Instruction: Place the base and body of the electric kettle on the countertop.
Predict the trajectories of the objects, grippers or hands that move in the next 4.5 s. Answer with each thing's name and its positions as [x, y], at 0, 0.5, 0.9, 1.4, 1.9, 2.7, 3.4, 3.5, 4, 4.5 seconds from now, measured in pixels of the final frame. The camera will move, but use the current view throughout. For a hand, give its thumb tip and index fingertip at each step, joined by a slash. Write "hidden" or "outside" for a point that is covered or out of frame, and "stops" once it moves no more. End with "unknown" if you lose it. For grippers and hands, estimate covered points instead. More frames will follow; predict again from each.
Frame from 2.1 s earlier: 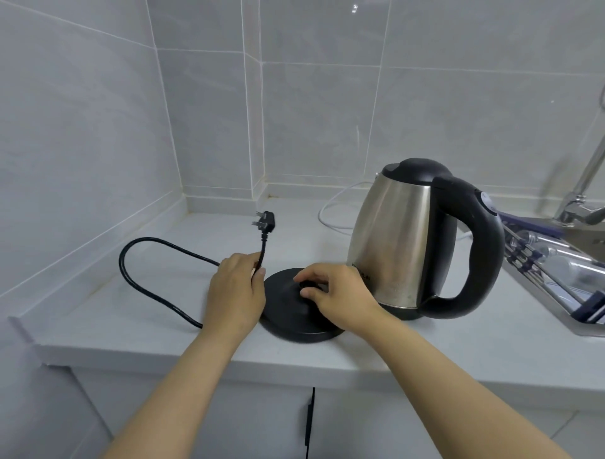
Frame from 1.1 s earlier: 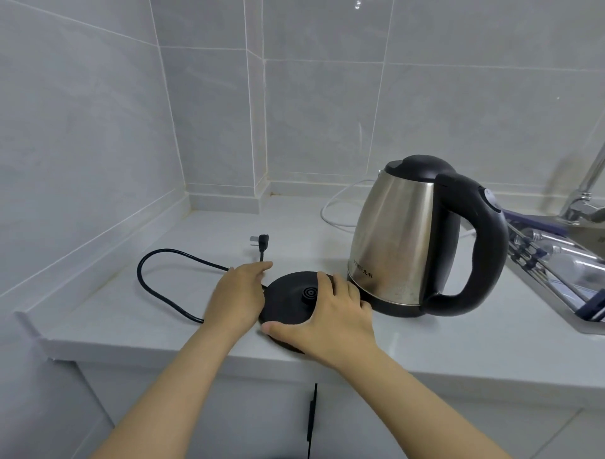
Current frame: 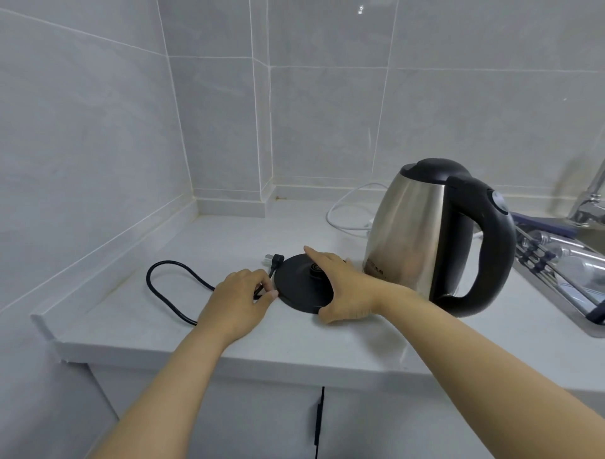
stainless steel kettle with black handle: [425, 237] [425, 237] [425, 237] [420, 235] [418, 234] [354, 198] [319, 217] stops
right hand: [320, 313]/[307, 248] [338, 290]/[341, 254] [396, 285]/[429, 243] [447, 266]/[461, 262] [443, 260]/[446, 294] [385, 220]/[387, 253] [344, 230]/[342, 254] [341, 231]/[344, 256] [343, 235]/[354, 256] [342, 240]/[355, 261]

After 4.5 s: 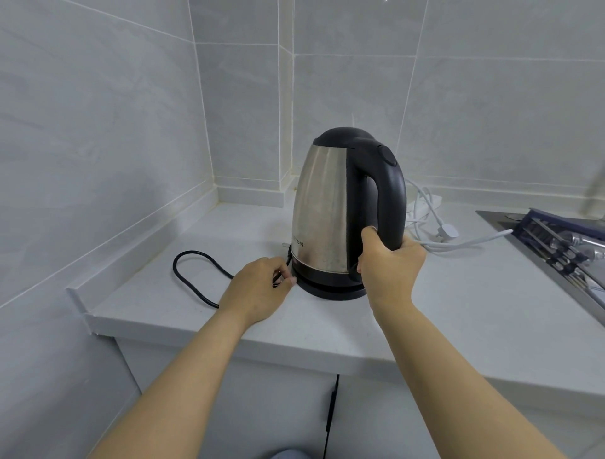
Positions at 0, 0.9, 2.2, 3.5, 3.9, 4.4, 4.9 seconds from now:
black round kettle base with cord: [330, 292] [327, 292] [300, 251] [307, 249] stops
stainless steel kettle with black handle: [338, 208] [342, 214] [306, 186] [320, 186] stops
left hand: [295, 275]/[287, 280] [259, 265]/[267, 244] [257, 265]/[267, 255] [275, 265]/[251, 258] [281, 264]/[255, 259] [265, 253]/[263, 248] [267, 247]/[264, 232]
right hand: [365, 231]/[377, 252] [339, 266]/[384, 249] [326, 246]/[363, 252] [395, 245]/[388, 244] [423, 244]/[423, 240] [316, 261]/[308, 255] [327, 266]/[327, 237]

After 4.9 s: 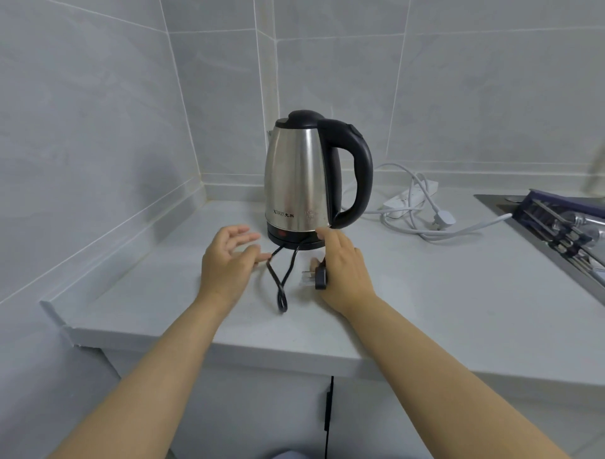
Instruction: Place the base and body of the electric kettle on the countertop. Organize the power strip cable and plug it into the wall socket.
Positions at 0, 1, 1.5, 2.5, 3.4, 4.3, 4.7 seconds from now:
black round kettle base with cord: [298, 244] [314, 234] stops
white power strip with cable: [408, 199] [408, 199] [408, 199] [408, 199] [408, 199] [434, 191] [469, 201]
left hand: [253, 246]/[249, 230] [290, 216]/[279, 210] [306, 226]/[300, 217] [309, 221]/[310, 217] [328, 219]/[339, 230] [331, 218]/[343, 232] [399, 230]/[405, 242]
right hand: [317, 262]/[316, 232] [346, 224]/[347, 217] [330, 213]/[334, 218] [364, 223]/[361, 224] [404, 216]/[442, 191] [443, 210]/[451, 218] [483, 226]/[479, 228]

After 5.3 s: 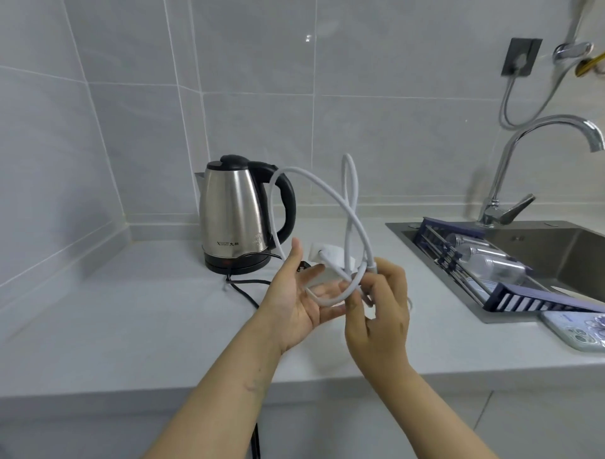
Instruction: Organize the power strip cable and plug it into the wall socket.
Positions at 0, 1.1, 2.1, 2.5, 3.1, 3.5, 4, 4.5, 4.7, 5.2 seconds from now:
white power strip with cable: [333, 265] [270, 280] [275, 318] [286, 324] [274, 338] [259, 344] stops
left hand: [301, 239]/[343, 266] [244, 294]/[264, 305] [206, 327]/[169, 270] [204, 332]/[193, 297] [203, 331]/[203, 303] [204, 339]/[207, 332] [185, 397]/[175, 376] [182, 384]/[189, 398] [179, 366]/[189, 380] outside
right hand: [355, 284]/[347, 281] [271, 309]/[301, 301] [278, 325]/[286, 301] [278, 330]/[290, 305] [312, 305]/[304, 260] [217, 349]/[194, 314] [210, 336]/[209, 334] [204, 341]/[183, 327] [177, 363]/[151, 350] [211, 310]/[193, 303]

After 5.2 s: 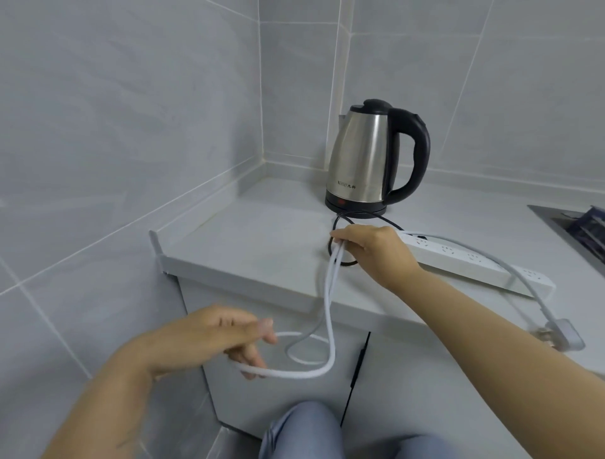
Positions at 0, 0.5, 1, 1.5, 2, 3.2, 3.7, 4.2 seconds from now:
left hand: [278, 327]/[280, 343] [272, 255]/[280, 283] [266, 260]/[284, 297] [335, 311]/[343, 352] [335, 296]/[328, 335] [270, 233]/[270, 244] [270, 271]/[259, 299] [302, 355]/[318, 334]
right hand: [348, 244]/[334, 234] [337, 282]/[327, 277] [320, 273]/[316, 262] [331, 270]/[321, 263] [344, 293]/[308, 290] [290, 348]/[301, 241] [300, 375]/[291, 283] [331, 338]/[313, 315]

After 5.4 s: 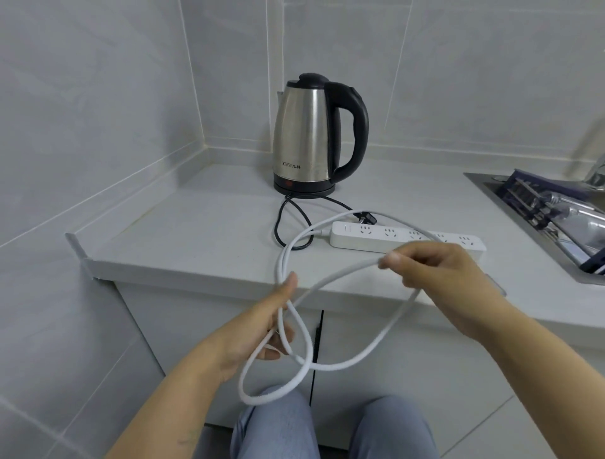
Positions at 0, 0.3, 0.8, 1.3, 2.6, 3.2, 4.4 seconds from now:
white power strip with cable: [406, 240] [406, 240] [406, 240] [406, 240] [406, 240] [390, 242] [208, 175]
left hand: [301, 280]/[308, 318] [340, 319]/[301, 298] [315, 328]/[240, 274] [275, 311]/[270, 279] [275, 321]/[281, 283] [264, 322]/[275, 280] [147, 250]/[156, 236]
right hand: [385, 259]/[378, 267] [304, 221]/[317, 224] [258, 229]/[267, 240] [356, 226]/[354, 225] [458, 210]/[466, 196] [417, 258]/[406, 232] [249, 167]/[226, 165]

